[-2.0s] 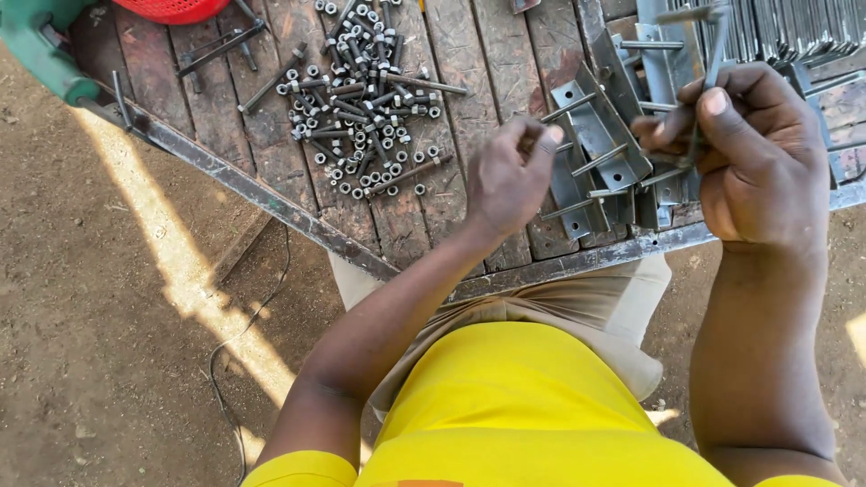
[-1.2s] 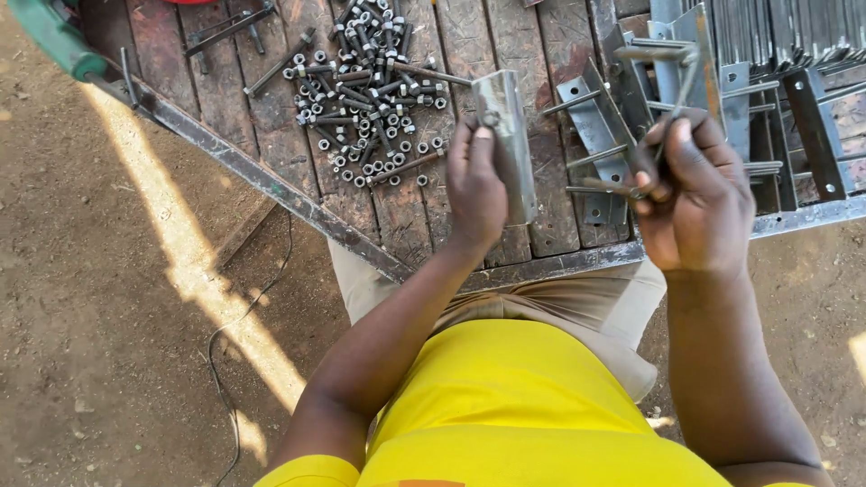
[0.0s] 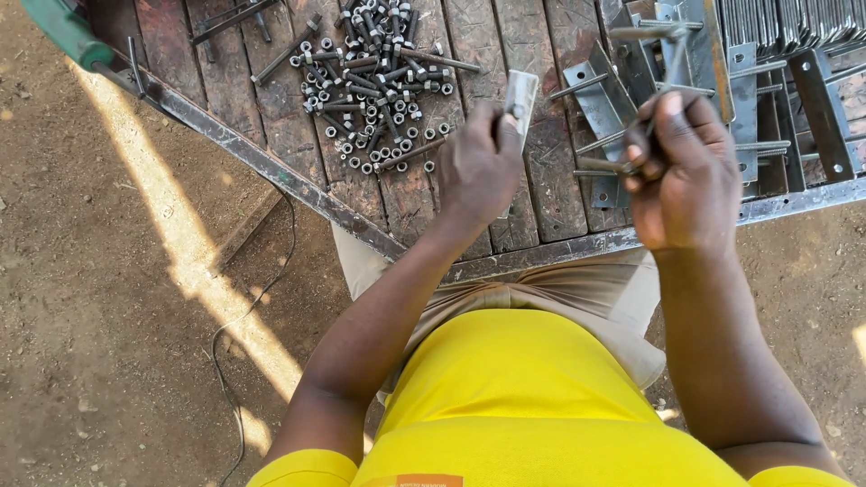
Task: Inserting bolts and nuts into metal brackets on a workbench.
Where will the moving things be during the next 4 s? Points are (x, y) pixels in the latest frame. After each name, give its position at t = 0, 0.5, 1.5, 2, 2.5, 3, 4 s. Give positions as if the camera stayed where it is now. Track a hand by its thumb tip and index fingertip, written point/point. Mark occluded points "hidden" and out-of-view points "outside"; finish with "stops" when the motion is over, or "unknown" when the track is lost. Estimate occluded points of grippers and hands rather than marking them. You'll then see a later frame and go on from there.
flat metal plate with two rusty bolts: (663, 95) (780, 74) (654, 88) (684, 77) (713, 78) (789, 66) (821, 59)
steel angle bracket with studs: (599, 103) (648, 114) (573, 86) (540, 81) (581, 86) (582, 110) (585, 153)
steel angle bracket with studs: (633, 61) (633, 61) (633, 61) (633, 61) (633, 61) (665, 43) (673, 25)
left hand: (506, 120)/(509, 123) (652, 85)/(612, 101) (534, 94)/(535, 67) (513, 89)/(519, 88) (566, 124)/(563, 129) (656, 79)/(624, 101) (608, 63)/(614, 11)
right hand: (667, 102)/(652, 114) (791, 76)/(761, 95) (664, 89)/(641, 112) (693, 84)/(670, 104) (727, 80)/(698, 100) (804, 71)/(766, 94) (828, 68)/(803, 85)

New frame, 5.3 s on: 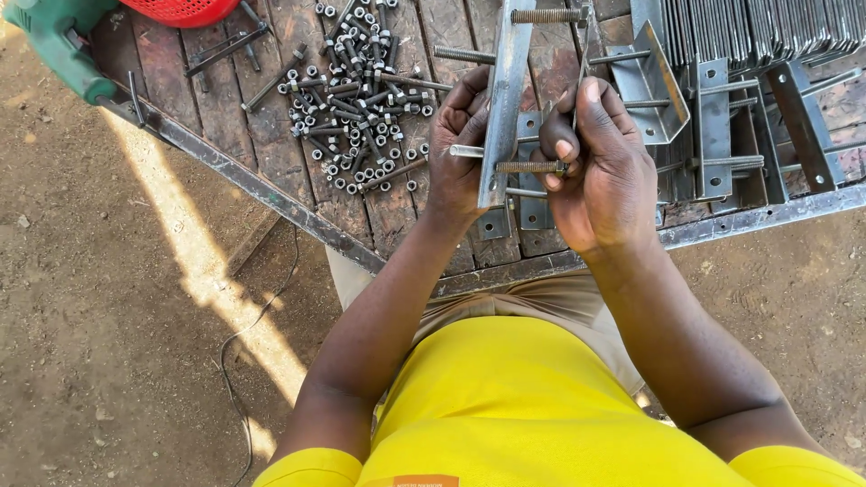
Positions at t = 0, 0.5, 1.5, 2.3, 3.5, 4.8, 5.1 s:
flat metal plate with two rusty bolts: (579, 88) (637, 101) (587, 120) (744, 98) hidden hidden hidden
steel angle bracket with studs: (505, 101) (499, 109) (512, 111) (538, 166) (511, 175) stops
left hand: (491, 112)/(493, 71) (485, 116)/(487, 83) (505, 106)/(502, 80) (527, 140)/(521, 139) (466, 165)/(471, 161) (291, 131)/(303, 130) (256, 96)/(246, 89)
right hand: (590, 87)/(565, 109) (652, 96)/(628, 112) (598, 116)/(573, 134) (765, 92)/(729, 110) outside (227, 21)/(247, 28) outside

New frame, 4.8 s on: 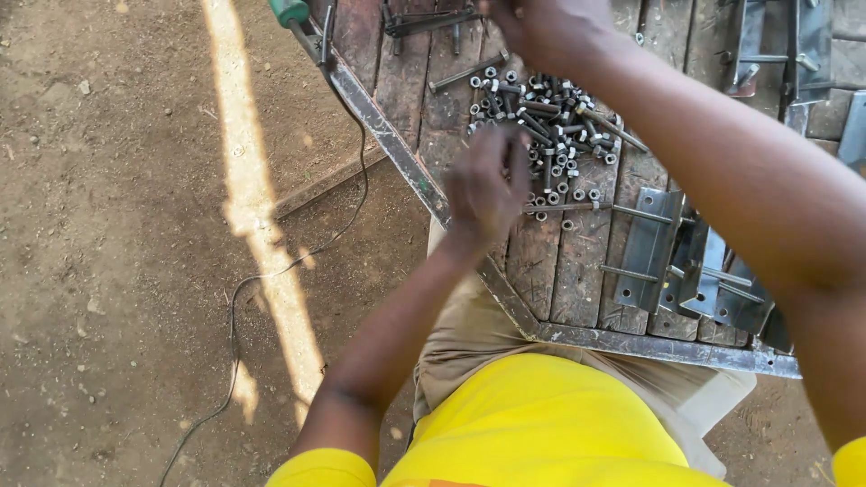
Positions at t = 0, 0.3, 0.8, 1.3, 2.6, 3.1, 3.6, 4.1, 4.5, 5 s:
long rusty bolt: (468, 73) (468, 73) (465, 37) hidden hidden hidden hidden hidden hidden hidden
long rusty bolt: (613, 129) (613, 129) (613, 129) hidden (615, 138) (657, 141) hidden hidden hidden hidden
long rusty bolt: (560, 207) (560, 207) (560, 207) (560, 207) (574, 203) (591, 160) (549, 90) hidden hidden hidden
left hand: (520, 137)/(523, 137) (457, 77)/(457, 68) (432, 67)/(437, 52) outside (584, 213)/(567, 192) (603, 167)/(603, 156) (559, 105)/(554, 94) (481, 14)/(484, 2) (532, 74)/(542, 50) (580, 63)/(581, 80)
right hand: outside/(489, 11) (596, 14)/(598, 3) (593, 14)/(589, 12) outside (649, 157)/(656, 140) (677, 183)/(664, 182) (610, 217)/(609, 190) (612, 244)/(603, 226) (594, 263)/(584, 244) (585, 288)/(573, 273)

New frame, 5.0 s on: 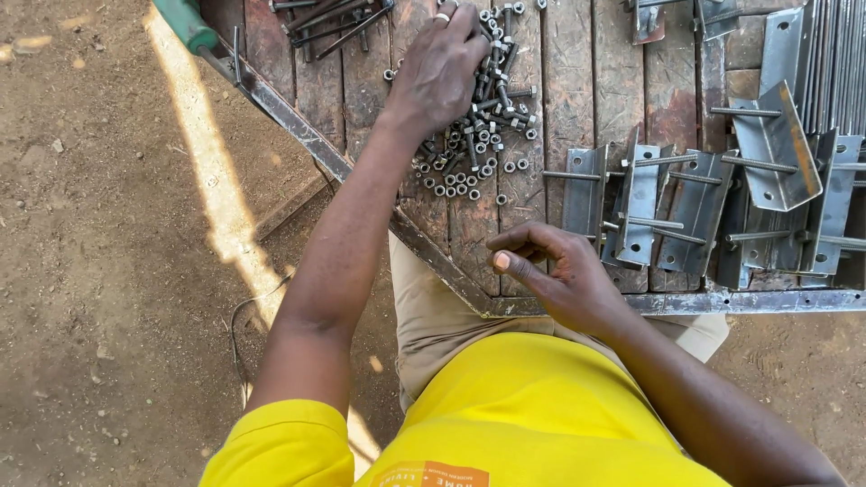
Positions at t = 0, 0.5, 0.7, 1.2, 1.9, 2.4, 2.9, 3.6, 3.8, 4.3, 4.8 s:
pair of short bolts: hidden (478, 68) (534, 127) (516, 175) (519, 204) (517, 219) (524, 211) (527, 206) (519, 217) (484, 248) (528, 191)
small hex nuts: hidden hidden hidden hidden hidden hidden hidden hidden (514, 209) (476, 242) (523, 181)
left hand: (467, 46)/(473, 62) (486, 75)/(489, 71) (530, 137)/(539, 124) (539, 189)/(542, 167) (535, 202)/(537, 201) (523, 201)/(529, 204) (524, 209)/(535, 195) (531, 199)/(555, 167) (475, 165)/(525, 138) (416, 151)/(525, 121) (410, 147)/(524, 115)
right hand: (498, 263)/(490, 250) (521, 238)/(513, 223) (531, 189)/(531, 157) (538, 198)/(526, 201) (536, 221)/(518, 220) (510, 245)/(494, 233) (526, 231)/(511, 226) (527, 233)/(511, 229) (526, 240)/(517, 250) (502, 258)/(493, 268) (527, 221)/(518, 238)

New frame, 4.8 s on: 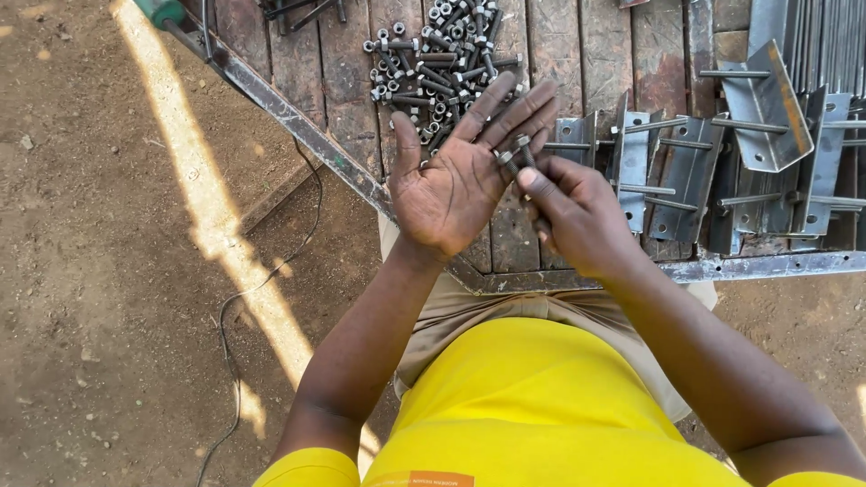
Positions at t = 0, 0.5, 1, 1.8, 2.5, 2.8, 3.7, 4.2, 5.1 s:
steel angle bracket with studs: (574, 142) (574, 142) (574, 142) (574, 142) (574, 142) (574, 142) (574, 142) (574, 142) (574, 167)
pair of short bolts: (517, 160) (473, 214) (507, 165) (490, 202) (514, 182) (511, 185) (513, 190) (613, 155) (636, 147)
small hex nuts: (511, 150) (463, 208) (493, 157) (481, 197) (476, 175) hidden hidden hidden hidden
left hand: (392, 110)/(511, 77) (408, 115)/(517, 89) (479, 154)/(509, 125) (454, 171)/(500, 163) (468, 168)/(498, 142) (452, 150)/(462, 129) (390, 117)/(393, 111) (330, 132)/(317, 136) (520, 146)/(525, 130)
right hand: (517, 192)/(508, 210) (491, 224)/(488, 243) (512, 179)/(523, 185) (512, 217)/(516, 236) (519, 195)/(521, 206) (522, 196)/(522, 208) (524, 204)/(522, 215) (605, 182)/(604, 178) (635, 167)/(645, 170)

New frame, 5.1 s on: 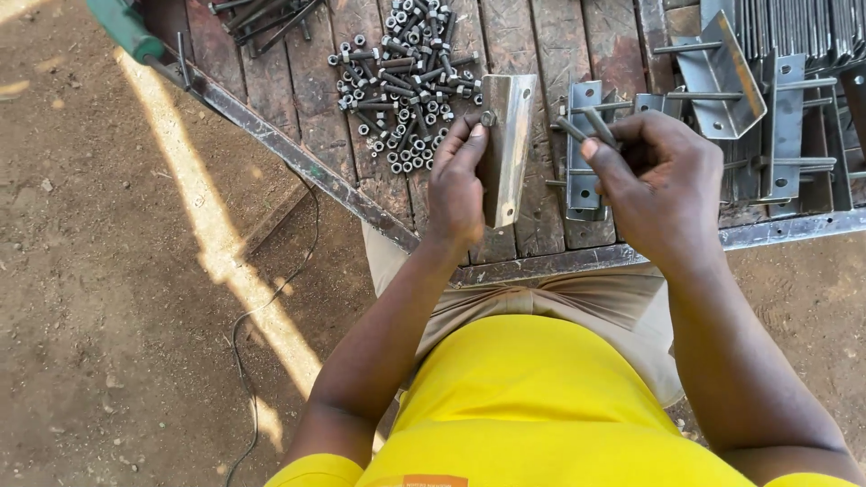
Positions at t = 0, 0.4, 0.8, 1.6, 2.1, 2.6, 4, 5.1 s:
steel angle bracket with studs: (507, 149) (493, 168) (505, 183) (477, 152) (482, 152) (514, 24) (545, 4) (545, 4)
steel angle bracket with studs: (583, 149) (583, 149) (583, 149) (583, 149) (583, 149) (583, 149) (587, 132) (469, 194)
pair of short bolts: (585, 127) (549, 120) (543, 124) (522, 205) (522, 201) hidden hidden hidden
left hand: (481, 138)/(486, 123) (483, 135)/(504, 134) (494, 143)/(516, 142) (436, 129)/(462, 120) (441, 126)/(474, 118) (507, 2)/(493, 0) (572, 122)/(568, 112) (473, 175)/(475, 166)
right hand: (586, 147)/(597, 149) (557, 132)/(580, 131) (535, 133)/(559, 130) (545, 216)/(543, 198) (521, 213)/(534, 194) (566, 195)/(569, 187) (625, 139)/(625, 134) (460, 76)/(474, 72)

